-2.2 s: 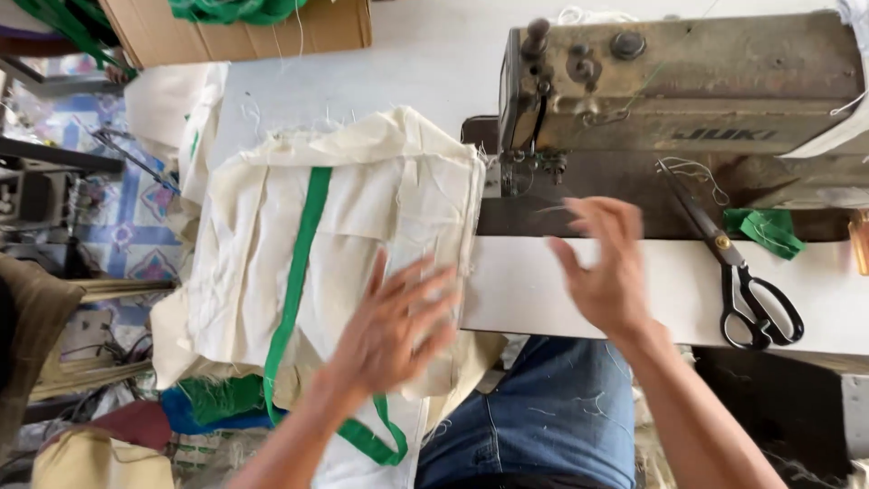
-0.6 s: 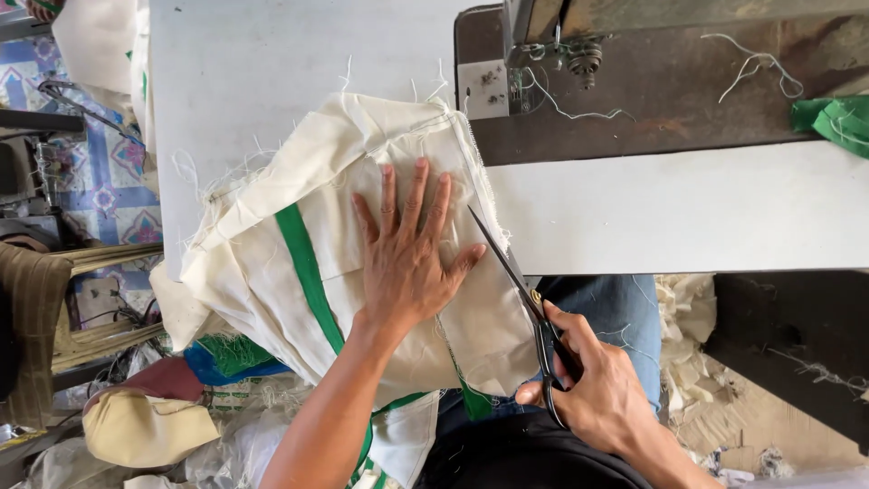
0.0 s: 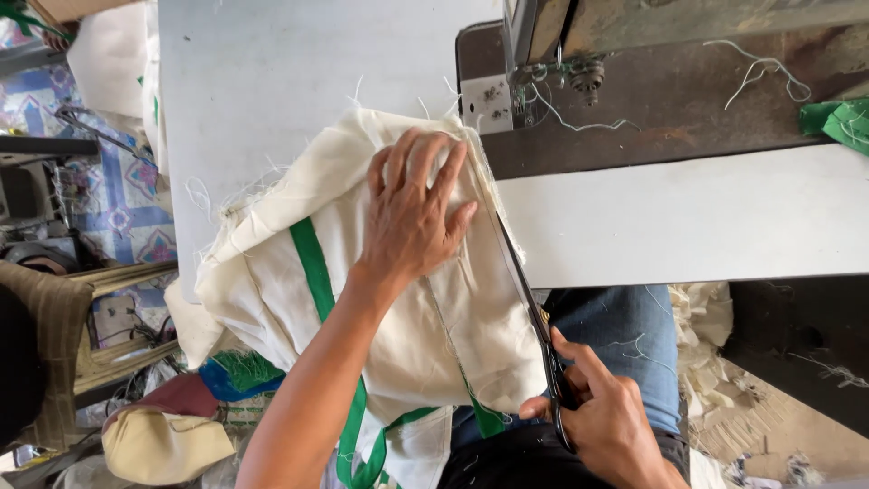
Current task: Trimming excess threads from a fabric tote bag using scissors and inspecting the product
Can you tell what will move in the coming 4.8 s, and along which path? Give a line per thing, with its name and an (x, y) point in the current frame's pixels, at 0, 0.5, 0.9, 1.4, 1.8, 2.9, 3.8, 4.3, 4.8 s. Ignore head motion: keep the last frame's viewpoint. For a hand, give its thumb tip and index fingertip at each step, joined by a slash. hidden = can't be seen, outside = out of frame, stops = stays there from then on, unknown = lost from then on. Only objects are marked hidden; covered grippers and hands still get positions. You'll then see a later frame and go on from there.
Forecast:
cream tote bag with green handles: (380, 278) (375, 293) (374, 302) (376, 307) (376, 304) (313, 163) (292, 192) (297, 201) (297, 197)
black-handled tailor scissors: (539, 319) (534, 312) (532, 300) (531, 290) (531, 282) (596, 347) (525, 335) (528, 331) (552, 342)
left hand: (473, 204)/(462, 144) (477, 238)/(468, 168) (487, 252)/(470, 179) (493, 266)/(473, 196) (494, 268)/(475, 200) (383, 61)/(423, 60) (409, 271)/(420, 234) (421, 226)/(377, 166) (414, 217)/(386, 167)
right hand: (554, 408)/(548, 339) (506, 403)/(545, 329) (497, 396)/(548, 320) (497, 381)/(544, 305) (507, 373)/(540, 308) (579, 430)/(594, 364) (528, 410)/(532, 349) (525, 414)/(539, 344) (544, 431)/(561, 364)

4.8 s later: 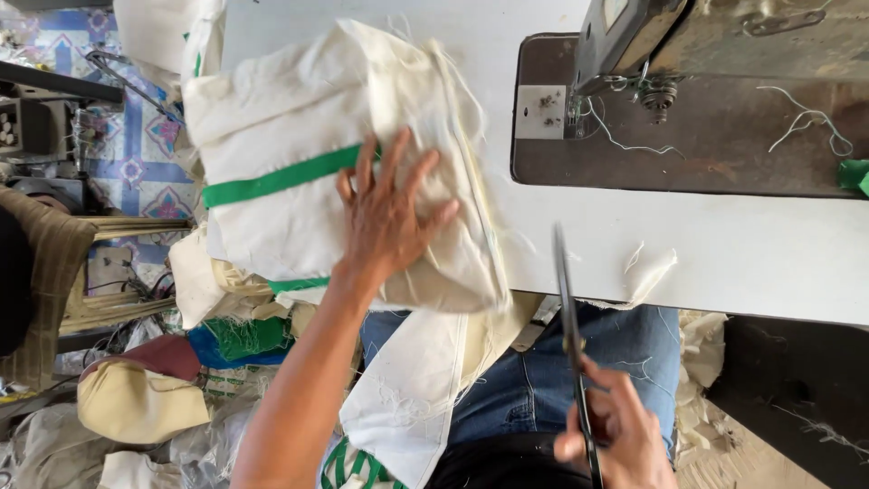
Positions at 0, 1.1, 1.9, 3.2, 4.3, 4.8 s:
cream tote bag with green handles: (346, 170) (349, 152) (361, 162) (384, 179) (379, 205) (383, 210)
black-handled tailor scissors: (574, 346) (543, 328) (534, 330) (537, 322) (540, 299) (538, 302)
left hand: (456, 207)/(435, 156) (467, 188)/(438, 128) (482, 216)/(457, 152) (501, 256)/(481, 190) (510, 293)/(488, 226) (511, 298)/(490, 233)
right hand: (552, 432)/(573, 372) (523, 409)/(549, 344) (505, 404)/(540, 348) (509, 400)/(544, 343) (497, 374)/(552, 311) (496, 375)/(545, 319)

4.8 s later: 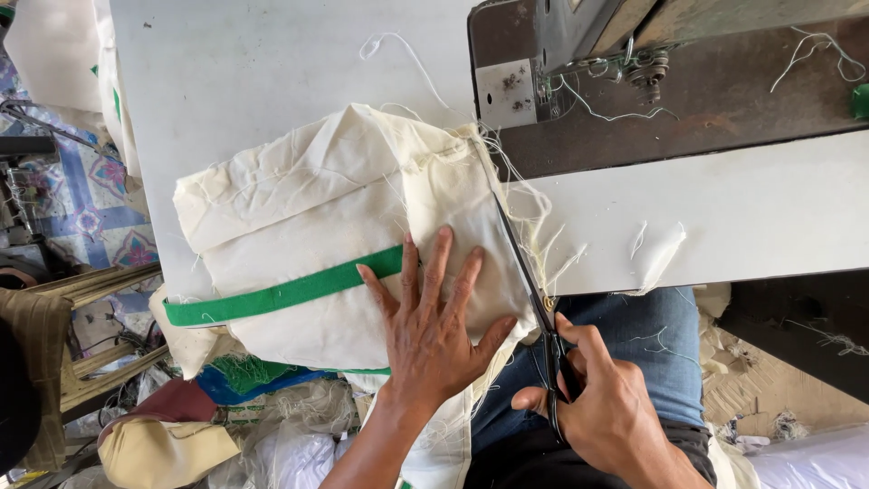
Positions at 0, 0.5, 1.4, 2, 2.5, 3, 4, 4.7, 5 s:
cream tote bag with green handles: (353, 251) (361, 269) (383, 300) (322, 188) (320, 224) (311, 262) (353, 253) stops
black-handled tailor scissors: (546, 306) (546, 303) (544, 290) (565, 316) (584, 341) (562, 297) (659, 371) (630, 320) (621, 310)
left hand: (517, 319)/(478, 250) (524, 344)/(491, 276) (535, 374)/(503, 311) (432, 202)/(397, 57) (426, 131)/(440, 148) (458, 250)/(453, 218) (506, 270)/(529, 243) (502, 281)/(525, 253) (504, 281)/(522, 256)
right hand: (516, 397)/(556, 321) (518, 389)/(555, 317) (517, 368)/(554, 301) unknown

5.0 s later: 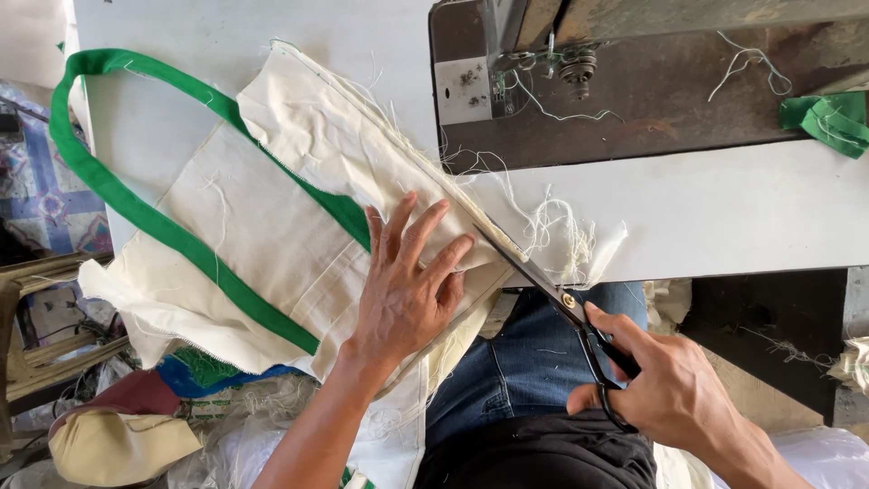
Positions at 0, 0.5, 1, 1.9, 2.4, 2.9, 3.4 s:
cream tote bag with green handles: (307, 228) (310, 235) (309, 241) (307, 252) (311, 268) (309, 271) (310, 276)
black-handled tailor scissors: (569, 302) (549, 292) (531, 289) (502, 291) (489, 287) (482, 280) (477, 273)
left hand: (454, 267)/(470, 243) (457, 283)/(474, 261) (464, 300)/(484, 273) (462, 312)/(452, 275) (427, 250)/(405, 227) (435, 259)/(416, 224) (442, 262)/(424, 216)
right hand: (569, 407)/(587, 307) (550, 399)/(569, 299) (534, 393)/(553, 296) (499, 390)/(525, 305) (480, 384)/(518, 299) (473, 382)/(513, 299) (473, 365)/(500, 295)

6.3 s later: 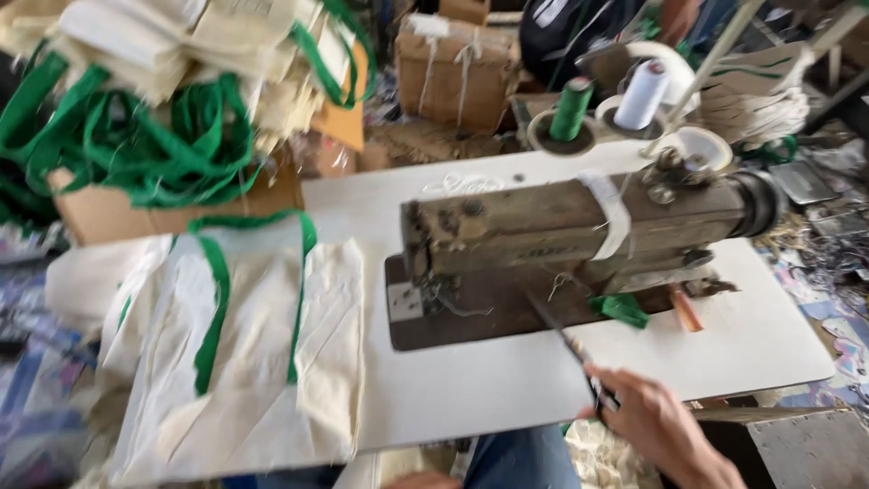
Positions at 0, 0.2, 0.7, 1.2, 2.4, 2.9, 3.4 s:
cream tote bag with green handles: (251, 353) (250, 358) (257, 341) (299, 335) stops
black-handled tailor scissors: (576, 353) (573, 316) (597, 334) stops
left hand: (418, 488)/(417, 468) (338, 423)/(331, 415) (357, 359)/(307, 332) outside unknown
right hand: (607, 412)/(585, 367) (595, 374)/(590, 336) (468, 436)/(465, 410) outside/(356, 461) outside outside outside

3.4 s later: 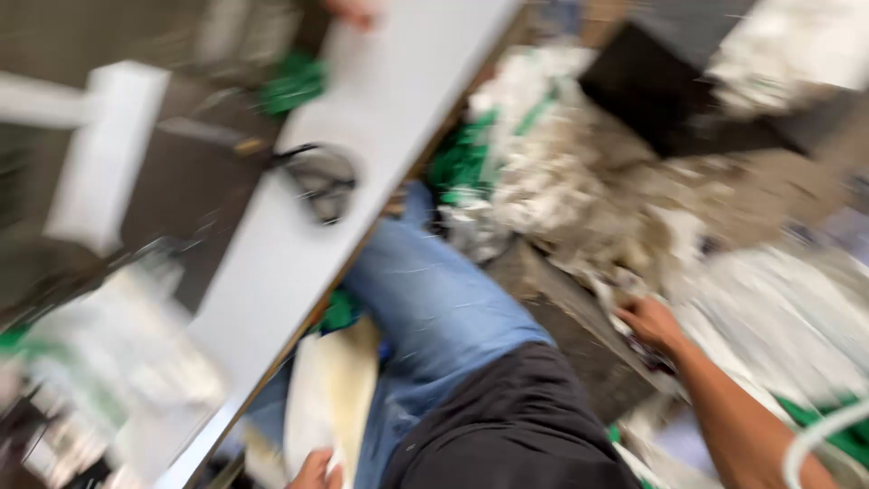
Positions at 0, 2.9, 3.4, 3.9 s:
white fabric bag panel: (523, 102) (560, 124) (588, 161) (658, 216)
right hand: (613, 309)/(625, 321) (614, 139)/(617, 146) (613, 148)/(620, 161) (615, 149)/(638, 141)

